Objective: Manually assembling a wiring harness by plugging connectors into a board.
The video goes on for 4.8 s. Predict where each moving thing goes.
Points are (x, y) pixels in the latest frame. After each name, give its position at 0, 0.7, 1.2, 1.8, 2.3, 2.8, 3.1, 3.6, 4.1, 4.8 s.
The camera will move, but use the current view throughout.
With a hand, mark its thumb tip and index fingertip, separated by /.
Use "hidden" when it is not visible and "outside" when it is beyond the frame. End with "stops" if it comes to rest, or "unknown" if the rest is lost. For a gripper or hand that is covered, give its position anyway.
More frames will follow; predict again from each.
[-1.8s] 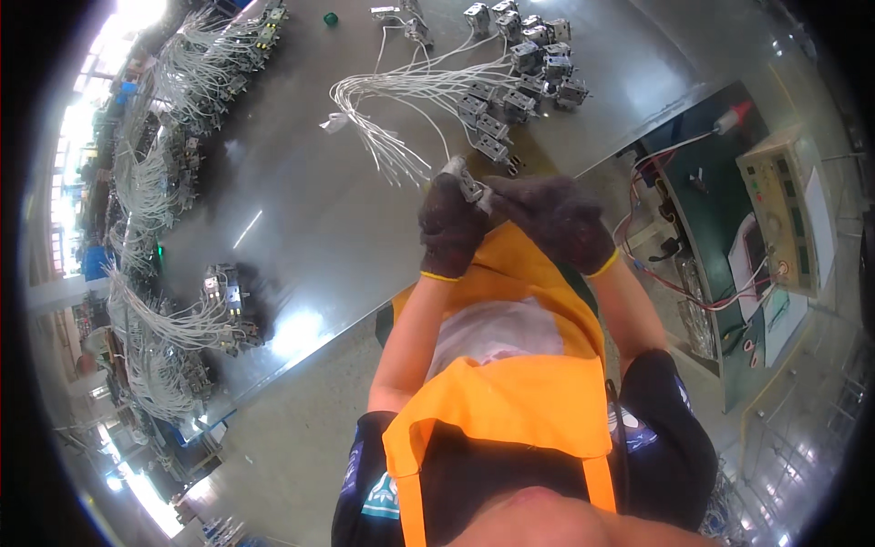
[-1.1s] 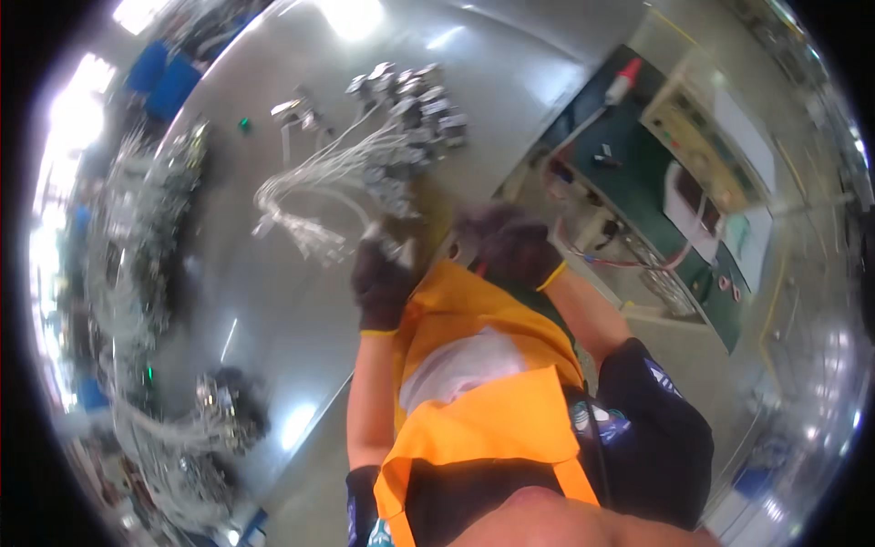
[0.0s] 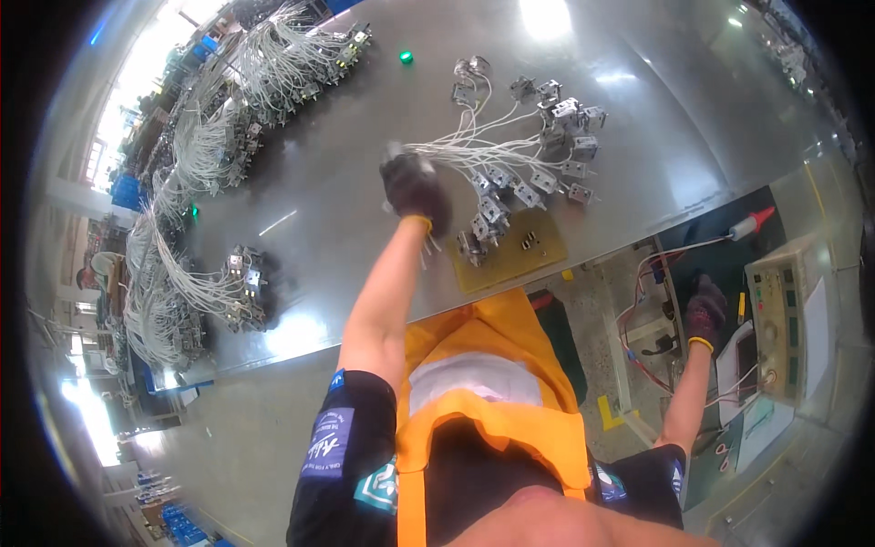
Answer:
tied bundle of white wires with metal connectors: (492, 157) (447, 168) (416, 188) (400, 161) (395, 163) (392, 166) (396, 165) (394, 169) (382, 194) (386, 185)
small metal hand tool: hidden hidden hidden hidden hidden hidden hidden hidden (574, 285) (514, 286)
left hand: (419, 159)/(397, 144) (369, 128)/(365, 128) (402, 97)/(410, 87) (480, 137)/(456, 128) (455, 201)/(438, 172) (472, 210)/(453, 187) (463, 222)/(447, 190) (475, 227)/(461, 194) (448, 269)/(439, 236) (463, 268)/(462, 233)
right hand: (702, 289)/(700, 277) (655, 157)/(648, 152) (536, 157)/(529, 143) (494, 178)/(518, 164) (488, 178)/(512, 167) (483, 185)/(505, 175) (485, 207)/(496, 186) (486, 241)/(474, 207) (573, 293)/(570, 271) (515, 302)/(512, 286)

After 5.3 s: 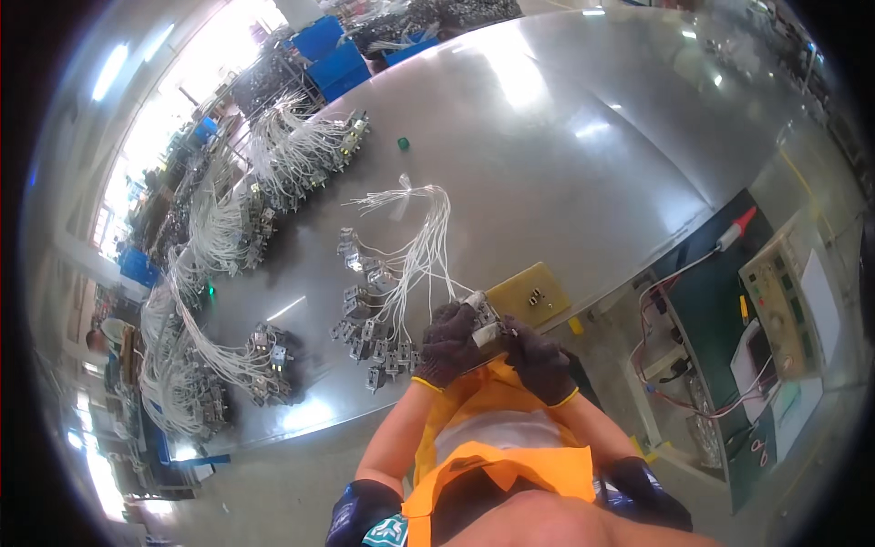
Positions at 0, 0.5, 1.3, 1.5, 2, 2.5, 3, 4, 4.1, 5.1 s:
small metal hand tool: hidden hidden (508, 340) (495, 325) (534, 325) (499, 339) (504, 333) (509, 334) (512, 332) (528, 331)
left hand: (492, 332)/(478, 302) (498, 323)/(489, 302) (495, 338)/(483, 302) (482, 330)/(471, 300) (496, 328)/(484, 297) (488, 332)/(485, 303) (492, 325)/(490, 302) (504, 318)/(494, 294) (503, 317)/(498, 295) (491, 324)/(477, 292)
right hand: (508, 344)/(507, 324) (503, 344)/(504, 324) (519, 344)/(509, 350) (512, 340)/(505, 330) (541, 333)/(534, 326) (502, 356)/(498, 335) (506, 342)/(504, 330) (516, 324)/(510, 326) (518, 329)/(511, 335) (531, 336)/(527, 327)

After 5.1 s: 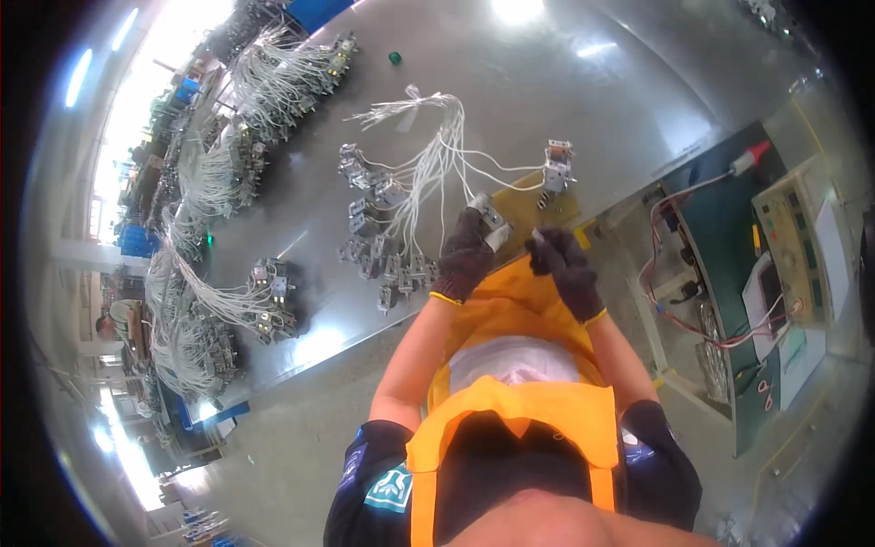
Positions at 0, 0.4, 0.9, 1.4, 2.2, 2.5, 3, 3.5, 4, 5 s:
tied bundle of white wires with metal connectors: (431, 178) (431, 171) (434, 167) (434, 166) (432, 173) (431, 172) (418, 162) stops
small metal hand tool: (537, 237) hidden hidden hidden (510, 247) (516, 245) (529, 239) hidden hidden hidden
left hand: (497, 231)/(481, 198) (499, 226)/(488, 198) (505, 232)/(492, 202) (508, 234)/(496, 201) (506, 236)/(493, 207) (485, 259)/(471, 224) (505, 226)/(485, 201) (518, 217)/(502, 200) (514, 213)/(499, 195) (448, 286)/(440, 247)
right hand: (541, 242)/(537, 233) (512, 246)/(505, 236) (514, 248)/(510, 241) (520, 242)/(510, 241) (507, 261)/(501, 242) (512, 246)/(502, 235) (535, 245)/(528, 239) (516, 250)/(511, 247) (528, 241)/(525, 253) (487, 244)/(479, 232)

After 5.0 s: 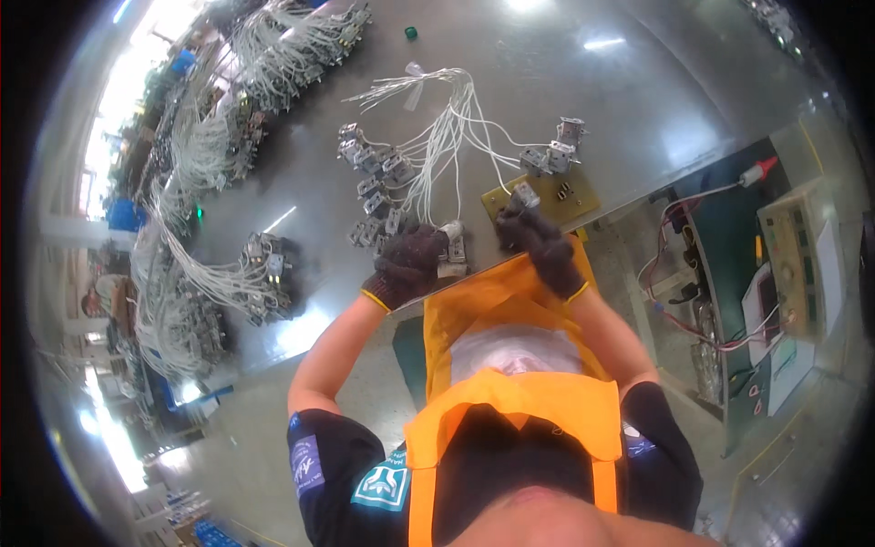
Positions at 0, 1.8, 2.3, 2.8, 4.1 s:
tied bundle of white wires with metal connectors: (446, 144) (454, 131) (459, 131) (455, 129) (445, 137)
small metal hand tool: hidden (537, 239) (560, 181) hidden hidden
left hand: (462, 272)/(456, 231) (522, 228)/(503, 188) (509, 215)/(498, 185) (521, 213)/(506, 184) (499, 243)/(487, 209)
right hand: (506, 231)/(497, 219) (542, 240)/(530, 244) (575, 187)/(566, 180) (528, 242)/(526, 230) (512, 261)/(501, 259)

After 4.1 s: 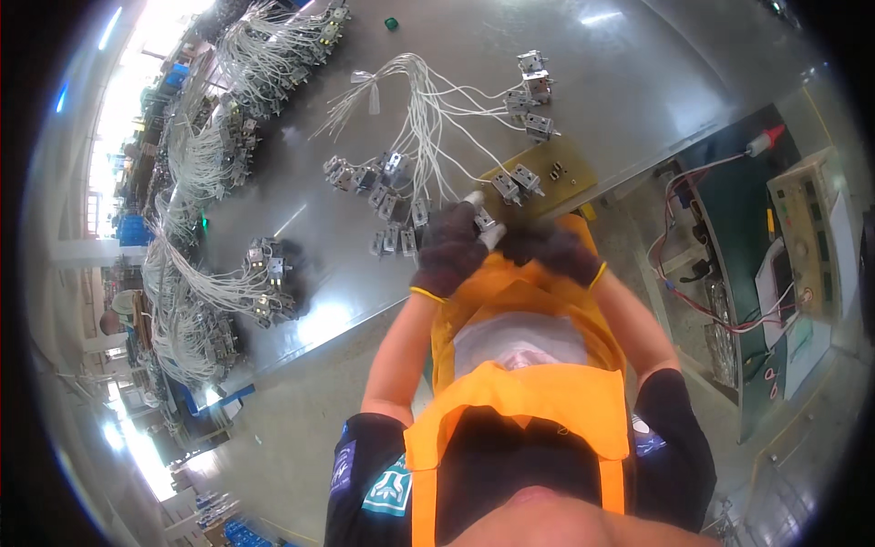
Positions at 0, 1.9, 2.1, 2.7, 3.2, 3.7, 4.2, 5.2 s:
tied bundle of white wires with metal connectors: (429, 126) (428, 129) (435, 123) (441, 117) (443, 116) (433, 128) (426, 111) (443, 106)
small metal hand tool: hidden (554, 183) (545, 224) hidden hidden hidden hidden (546, 224)
left hand: (493, 229)/(479, 196) (521, 200)/(499, 167) (522, 204)/(501, 167) (520, 197)/(505, 168) (525, 197)/(507, 169) (482, 255)/(487, 217) (476, 221)/(465, 181) (515, 205)/(496, 171)
right hand: (506, 247)/(496, 246) (562, 192)/(557, 178) (559, 228)/(552, 216) (525, 231)/(519, 219) (526, 233)/(518, 226) (510, 239)/(500, 227) (504, 169)/(497, 160) (554, 229)/(545, 218)

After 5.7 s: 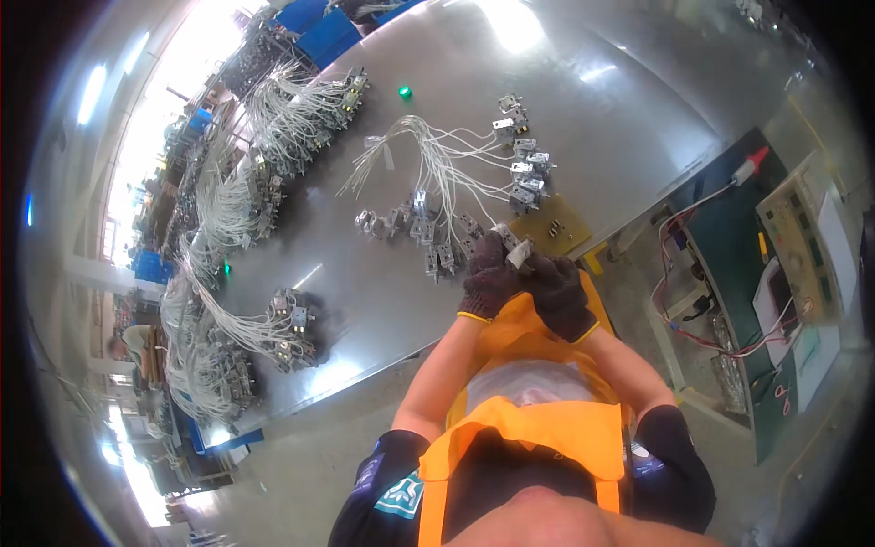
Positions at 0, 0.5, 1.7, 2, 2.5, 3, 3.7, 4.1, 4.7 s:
tied bundle of white wires with metal connectors: (444, 167) (445, 174) (463, 193) (465, 193) (466, 181) stops
small metal hand tool: hidden hidden hidden (563, 219) (541, 281) hidden hidden hidden hidden
left hand: (528, 251)/(504, 231) (489, 257)/(481, 240) (489, 263)/(478, 240) (503, 252)/(489, 228) (512, 261)/(492, 234) (517, 254)/(503, 230) (521, 262)/(500, 229) (483, 296)/(483, 259) (489, 285)/(482, 254)
right hand: (527, 278)/(522, 266) (517, 266)/(510, 259) (562, 203)/(560, 186) (579, 207)/(566, 209) (544, 287)/(540, 276) (522, 287)/(518, 277) (537, 278)/(533, 295) (525, 264)/(514, 255) (543, 200)/(534, 194)

